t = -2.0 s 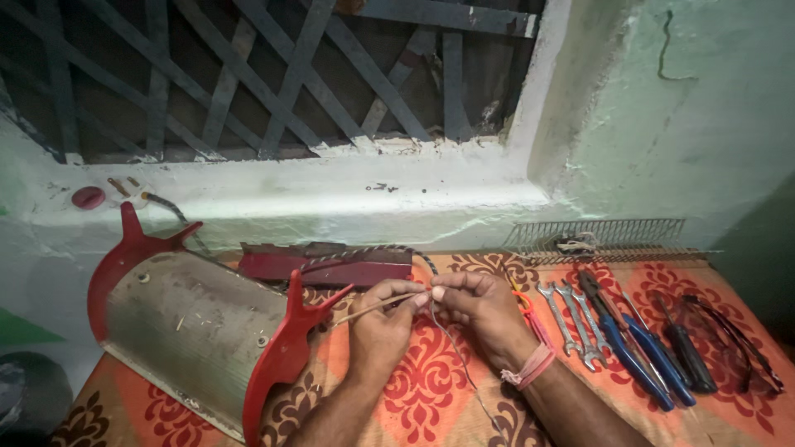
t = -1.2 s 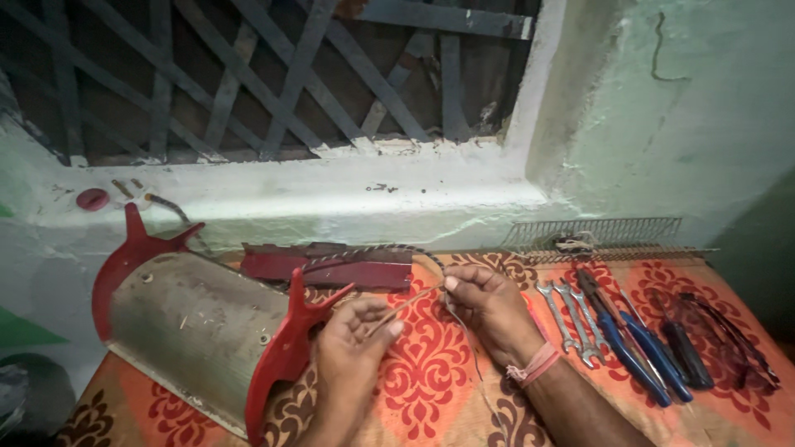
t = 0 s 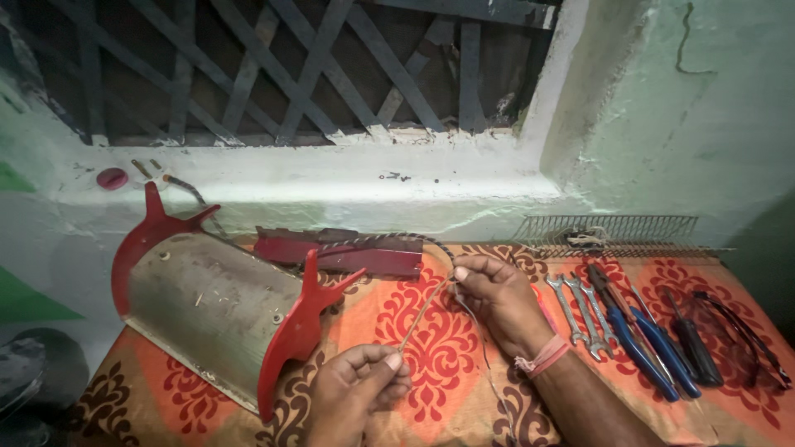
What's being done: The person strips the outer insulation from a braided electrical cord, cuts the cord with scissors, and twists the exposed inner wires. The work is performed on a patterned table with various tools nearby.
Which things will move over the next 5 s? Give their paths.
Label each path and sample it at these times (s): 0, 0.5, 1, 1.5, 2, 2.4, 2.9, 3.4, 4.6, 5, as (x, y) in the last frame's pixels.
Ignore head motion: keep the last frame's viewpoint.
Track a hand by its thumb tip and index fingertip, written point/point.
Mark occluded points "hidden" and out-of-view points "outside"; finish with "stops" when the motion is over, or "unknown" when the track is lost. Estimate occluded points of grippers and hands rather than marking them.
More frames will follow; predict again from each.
left hand: (391, 358)/(398, 356) (403, 370)/(405, 374) (423, 391)/(423, 386) (444, 398)/(444, 390) (475, 399)/(469, 393) (494, 394)/(488, 384) (456, 282)/(444, 261) (451, 277)/(444, 260) stops
right hand: (461, 271)/(455, 265) (446, 338)/(454, 357) (436, 355)/(435, 379) (468, 349)/(455, 371) (483, 341)/(470, 366) (483, 325)/(485, 346) (473, 335)/(484, 336) (480, 316)/(486, 291) (471, 297)/(471, 314) (478, 295)/(473, 306)

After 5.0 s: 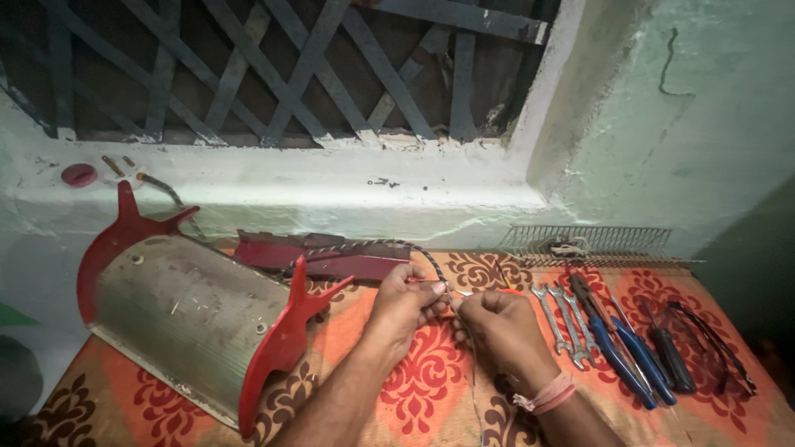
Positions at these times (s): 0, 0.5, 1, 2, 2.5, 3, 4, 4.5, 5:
left hand: (438, 284)/(428, 271) (436, 283)/(424, 269) (440, 286)/(430, 277) (439, 285)/(431, 269) (457, 303)/(433, 283) (445, 294)/(436, 282) (440, 275)/(444, 274) (448, 278)/(451, 271) (447, 284)/(446, 271)
right hand: (463, 302)/(457, 313) (511, 354)/(501, 362) (497, 371)/(493, 366) (492, 388)/(486, 376) (486, 392)/(486, 377) (491, 386)/(491, 370) (505, 381)/(503, 374) (507, 377)/(505, 369) (513, 369)/(516, 356)

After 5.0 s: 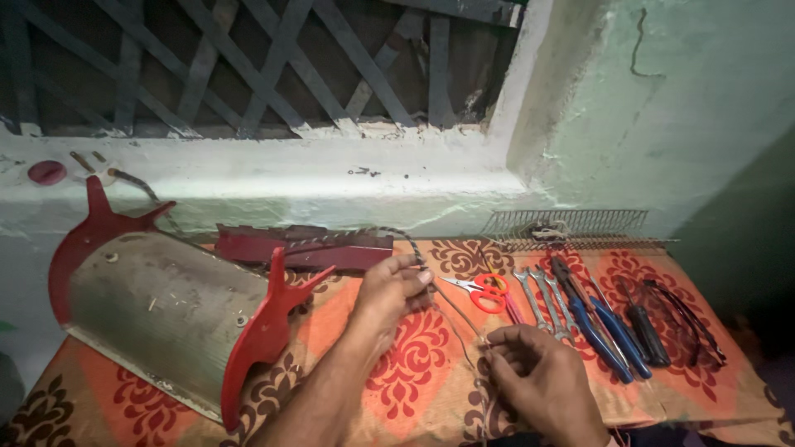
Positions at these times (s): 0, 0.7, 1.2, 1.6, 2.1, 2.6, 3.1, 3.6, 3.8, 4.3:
left hand: (424, 274)/(422, 261) (426, 278)/(417, 257) (431, 307)/(409, 268) (435, 300)/(419, 271) (424, 271)/(421, 253) (426, 275)/(427, 255) (422, 269)/(426, 260) stops
right hand: (489, 354)/(492, 342) (491, 369)/(494, 350) (491, 348)/(492, 342) (486, 351)/(481, 339) (478, 354)/(476, 346) (475, 322)/(481, 320) (437, 279)/(436, 266) stops

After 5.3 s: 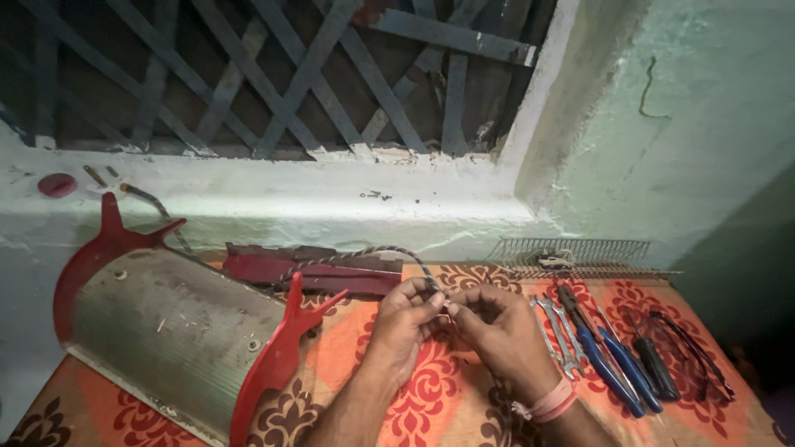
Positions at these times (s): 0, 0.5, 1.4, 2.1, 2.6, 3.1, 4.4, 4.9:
right hand: (456, 308)/(450, 303) (452, 307)/(453, 307) (483, 355)/(473, 349) (507, 374)/(500, 363) (508, 373)/(501, 360) (525, 387)/(503, 358) (497, 378)/(478, 372) (499, 371)/(488, 363)

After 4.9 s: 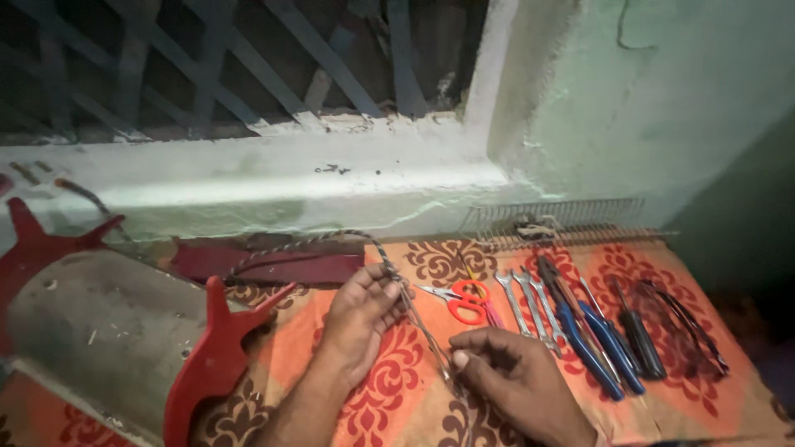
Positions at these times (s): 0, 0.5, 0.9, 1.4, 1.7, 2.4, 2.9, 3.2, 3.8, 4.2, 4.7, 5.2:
black-and-white braided electrical cord: (308, 240) (316, 246) (316, 246) (300, 251) (301, 251) (303, 249) (305, 254) (305, 258) (304, 255) (302, 254) (310, 257) (311, 257)
left hand: (393, 285)/(394, 270) (401, 299)/(400, 286) (401, 294)/(404, 286) (397, 289)/(400, 282) (399, 293)/(405, 280) (405, 304)/(391, 289) (395, 299)/(393, 295) (394, 295)/(396, 293) (394, 296)/(395, 295) (393, 299)/(393, 297) (397, 297)/(397, 295) (399, 295)/(398, 293)
right hand: (462, 359)/(452, 350) (426, 321)/(424, 310) (426, 313)/(425, 298) (416, 317)/(409, 295) (406, 315)/(405, 299) (412, 311)/(422, 290) (414, 314)/(425, 288) (414, 312)/(424, 289) (411, 312)/(421, 290) (409, 312)/(419, 288) (425, 298)/(432, 275) (482, 306)/(475, 297)

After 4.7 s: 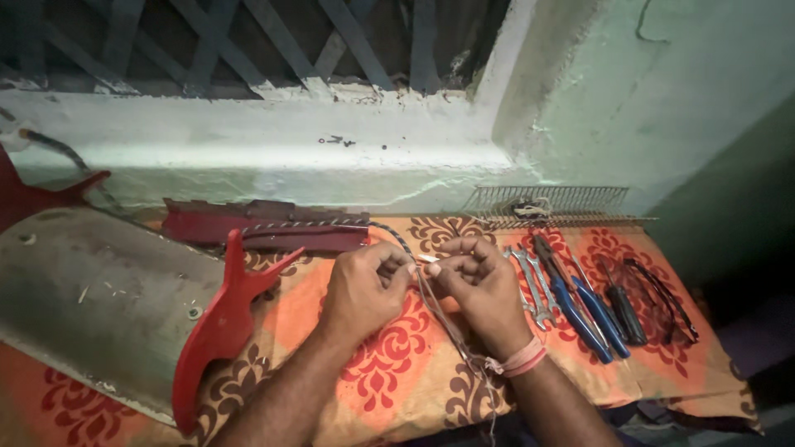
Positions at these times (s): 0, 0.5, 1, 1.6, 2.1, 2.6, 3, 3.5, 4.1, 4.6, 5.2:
left hand: (407, 268)/(408, 266) (409, 266)/(408, 264) (406, 264)/(406, 262) (407, 265)/(408, 266) (407, 264)/(410, 266) (408, 264)/(408, 263) (399, 256)/(394, 246) (407, 258)/(393, 242) (404, 257)/(388, 242) (406, 260)/(392, 244) (409, 264)/(397, 242)
right hand: (436, 269)/(442, 248) (493, 278)/(484, 269) (438, 274)/(433, 272) (423, 278)/(421, 271) (422, 279)/(424, 270) (422, 274)/(423, 266) (423, 274)/(439, 251) (418, 277)/(438, 249) (418, 277)/(442, 250) (421, 276)/(441, 252) (425, 286)/(436, 274)

